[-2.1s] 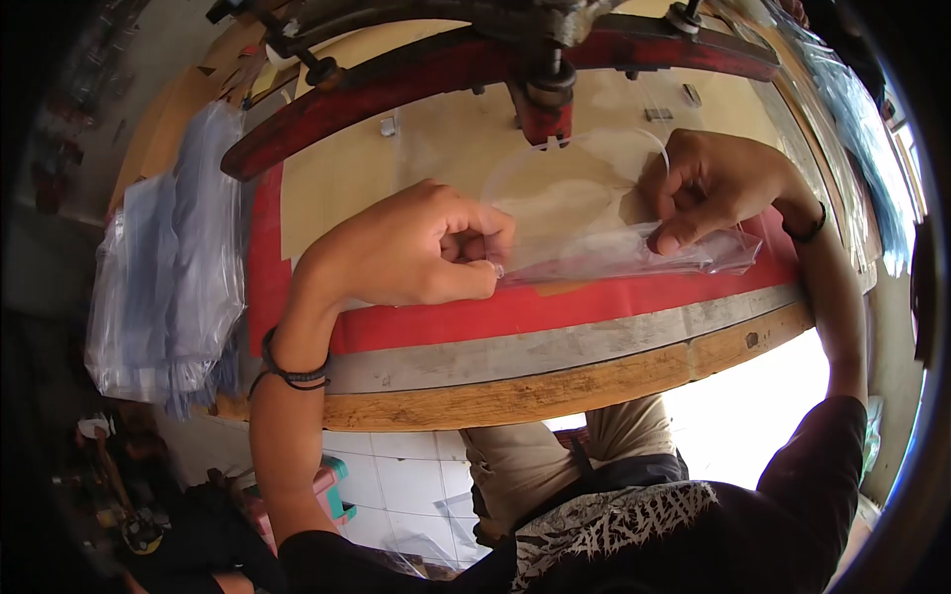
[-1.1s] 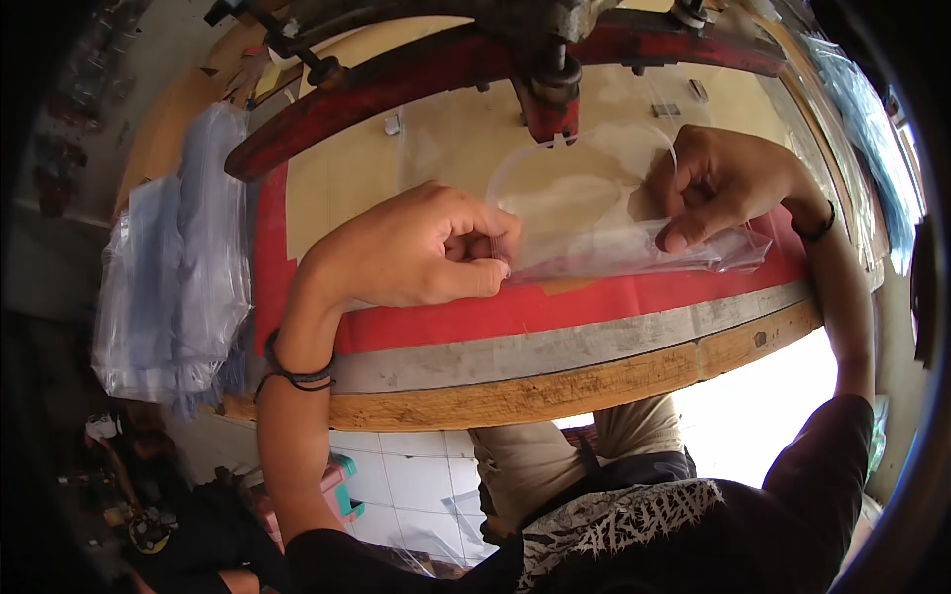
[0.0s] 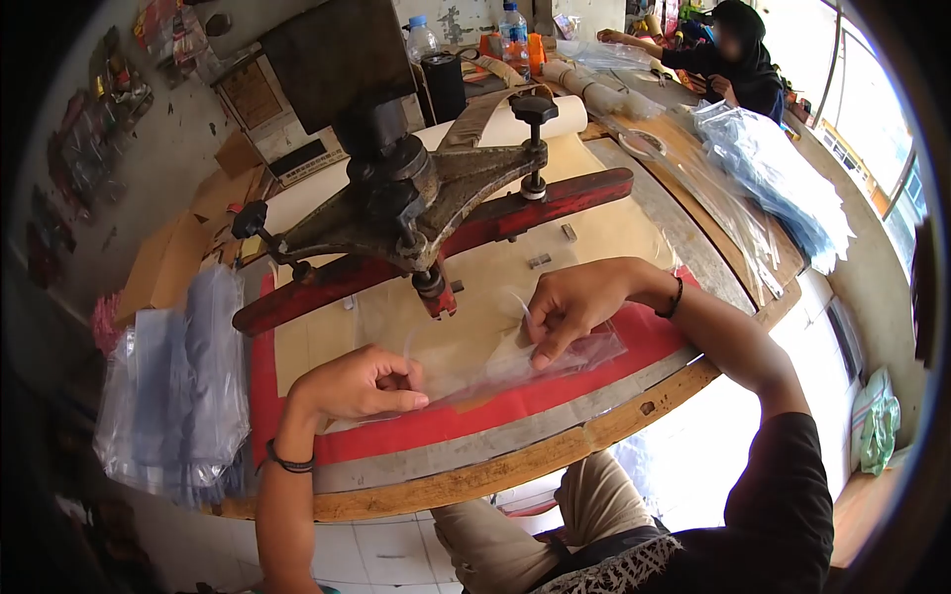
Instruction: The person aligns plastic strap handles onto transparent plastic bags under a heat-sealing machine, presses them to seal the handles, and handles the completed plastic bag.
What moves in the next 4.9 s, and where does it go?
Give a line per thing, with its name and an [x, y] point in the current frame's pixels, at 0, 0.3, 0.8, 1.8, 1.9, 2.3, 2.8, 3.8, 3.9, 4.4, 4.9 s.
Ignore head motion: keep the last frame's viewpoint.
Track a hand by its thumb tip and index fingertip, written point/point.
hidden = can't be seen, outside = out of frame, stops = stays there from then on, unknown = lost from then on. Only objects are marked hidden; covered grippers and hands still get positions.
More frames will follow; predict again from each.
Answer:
clear plastic bag with strap handle: [475, 334] [477, 336] [467, 345] [463, 356] [463, 355] [467, 353] stops
right hand: [542, 368]/[564, 359] [542, 368]/[560, 359] [538, 364]/[562, 354] [537, 363]/[560, 347] [537, 365]/[562, 346] [537, 363]/[560, 348] [539, 361]/[558, 352] [521, 345]/[559, 349] [522, 345]/[560, 348] [522, 344]/[556, 345] [527, 352]/[554, 352]

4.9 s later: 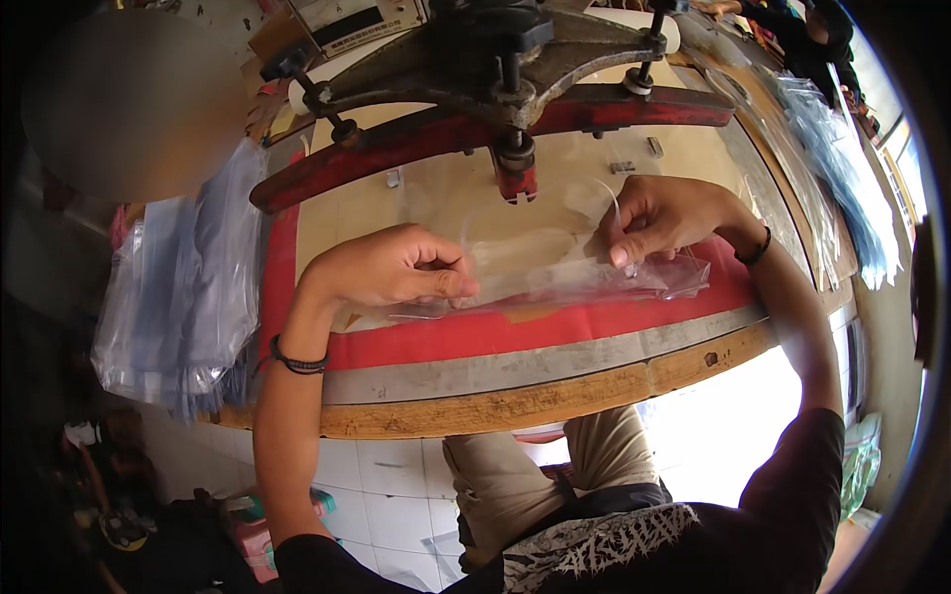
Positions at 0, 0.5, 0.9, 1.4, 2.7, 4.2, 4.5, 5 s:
left hand: [474, 290]/[461, 304] [457, 307]/[457, 294] [441, 302]/[448, 296] [459, 296]/[430, 295] [456, 287]/[498, 244] [457, 292]/[482, 266] [452, 305]/[465, 282] [457, 292]/[469, 288]
right hand: [609, 265]/[632, 272] [602, 247]/[634, 264] [608, 242]/[639, 257] [610, 248]/[632, 255] [605, 258]/[592, 255] [604, 258]/[592, 256] [605, 259]/[605, 258] [607, 261]/[621, 262]

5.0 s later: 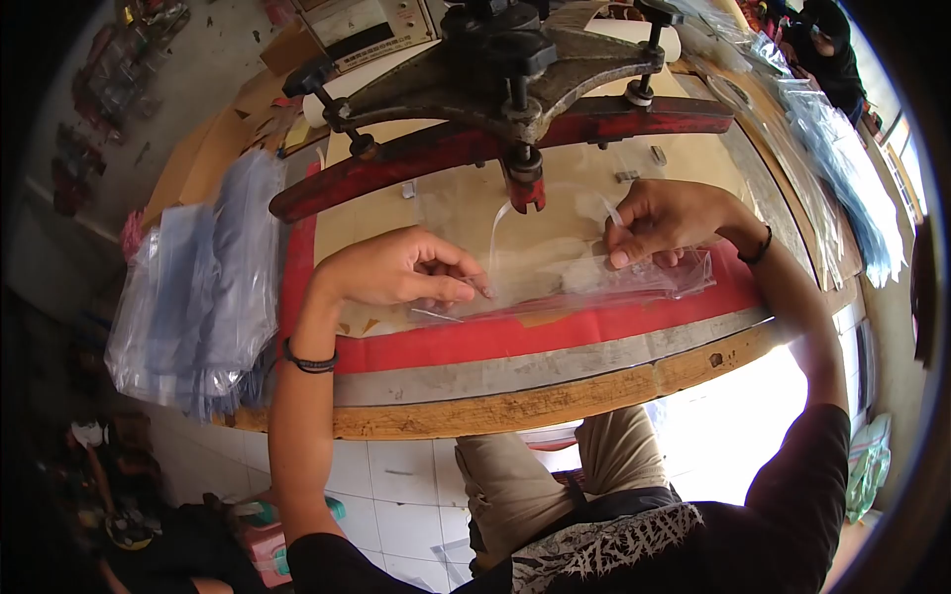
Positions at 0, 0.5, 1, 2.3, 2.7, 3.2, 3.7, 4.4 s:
left hand: [471, 298]/[482, 294] [467, 298]/[485, 287] [469, 300]/[481, 294] [467, 301]/[504, 248] [466, 299]/[493, 213] [462, 303]/[493, 213] [462, 297]/[494, 220] [464, 298]/[501, 255]
right hand: [613, 266]/[626, 267] [611, 254]/[637, 270] [612, 267]/[597, 260] [601, 236]/[593, 257] [601, 232]/[590, 251] [602, 234]/[579, 235] [601, 215]/[573, 211] [597, 218]/[564, 200]

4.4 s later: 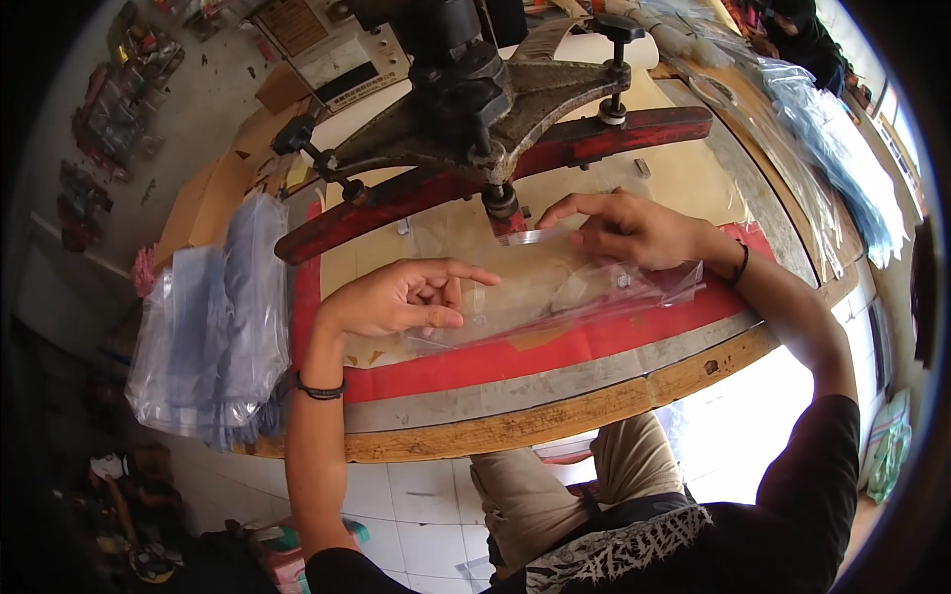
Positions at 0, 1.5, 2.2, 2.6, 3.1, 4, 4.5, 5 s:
left hand: [458, 327]/[491, 284] [461, 327]/[489, 253] [466, 325]/[484, 296] [467, 323]/[483, 304] [464, 317]/[486, 304] [463, 284]/[481, 287] [474, 268]/[479, 285] [471, 267]/[474, 272]
right hand: [578, 241]/[545, 227] [575, 251]/[551, 253] [579, 241]/[554, 246] [576, 248]/[541, 236] [579, 241]/[552, 241] [574, 223]/[558, 225] [567, 214]/[556, 213] [568, 196]/[560, 194]

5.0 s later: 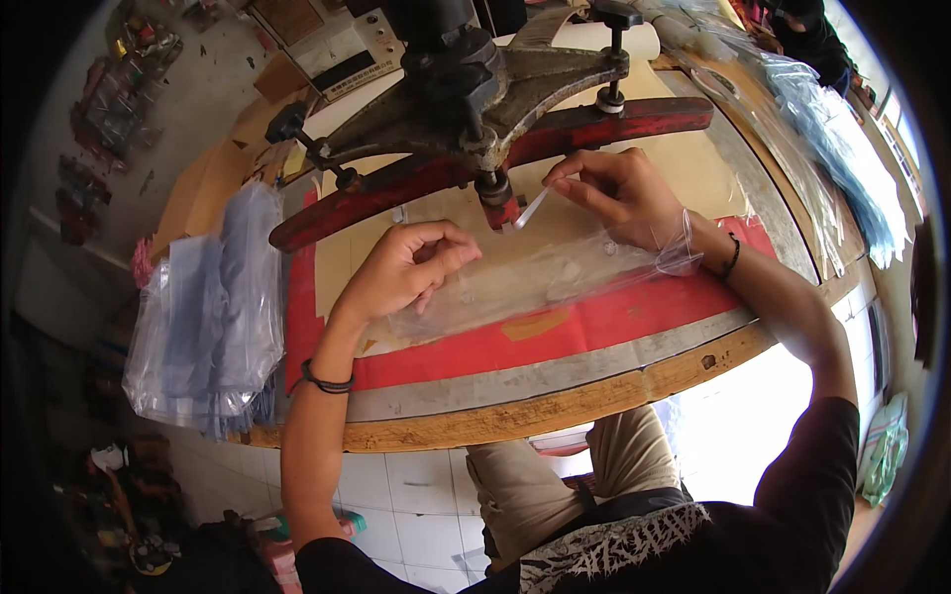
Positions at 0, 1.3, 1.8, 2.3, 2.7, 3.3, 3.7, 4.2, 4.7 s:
left hand: [466, 255]/[469, 260] [473, 235]/[461, 260] [472, 230]/[460, 251] [469, 224]/[455, 248] [472, 227]/[459, 244] [467, 216]/[457, 237] [461, 221]/[449, 250] [437, 202]/[446, 250] [495, 293]/[457, 275]
right hand: [565, 184]/[557, 182] [556, 200]/[570, 198] [553, 197]/[569, 190] [560, 203]/[575, 200] [555, 196]/[568, 188] [552, 207]/[558, 198] [559, 203]/[557, 196] [563, 221]/[572, 236] [567, 309]/[590, 291]

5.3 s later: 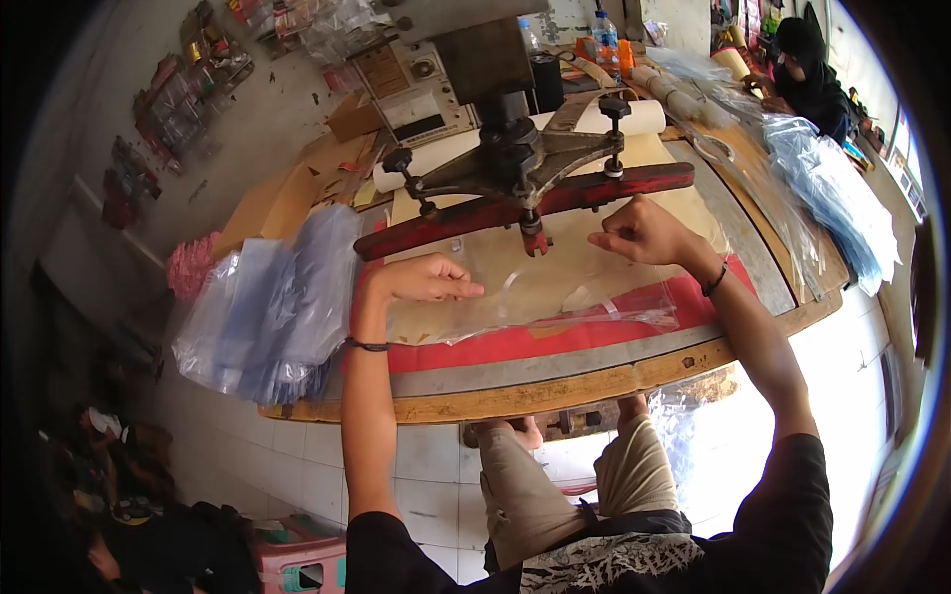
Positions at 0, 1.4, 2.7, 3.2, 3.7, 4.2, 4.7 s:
clear plastic bag with strap handle: [542, 285] [544, 290] [550, 300] [551, 290] [548, 277] [588, 353] [600, 471]
left hand: [477, 294]/[454, 301] [329, 203]/[372, 209] [500, 356]/[498, 336] [466, 307]/[440, 318] [458, 312]/[445, 325] [473, 418]/[471, 432] [532, 535]/[544, 510]
right hand: [599, 241]/[633, 245] [684, 130]/[660, 158] [601, 286]/[624, 280] [644, 250]/[674, 269] [653, 264]/[670, 273] [705, 320]/[704, 337] [690, 471]/[650, 480]

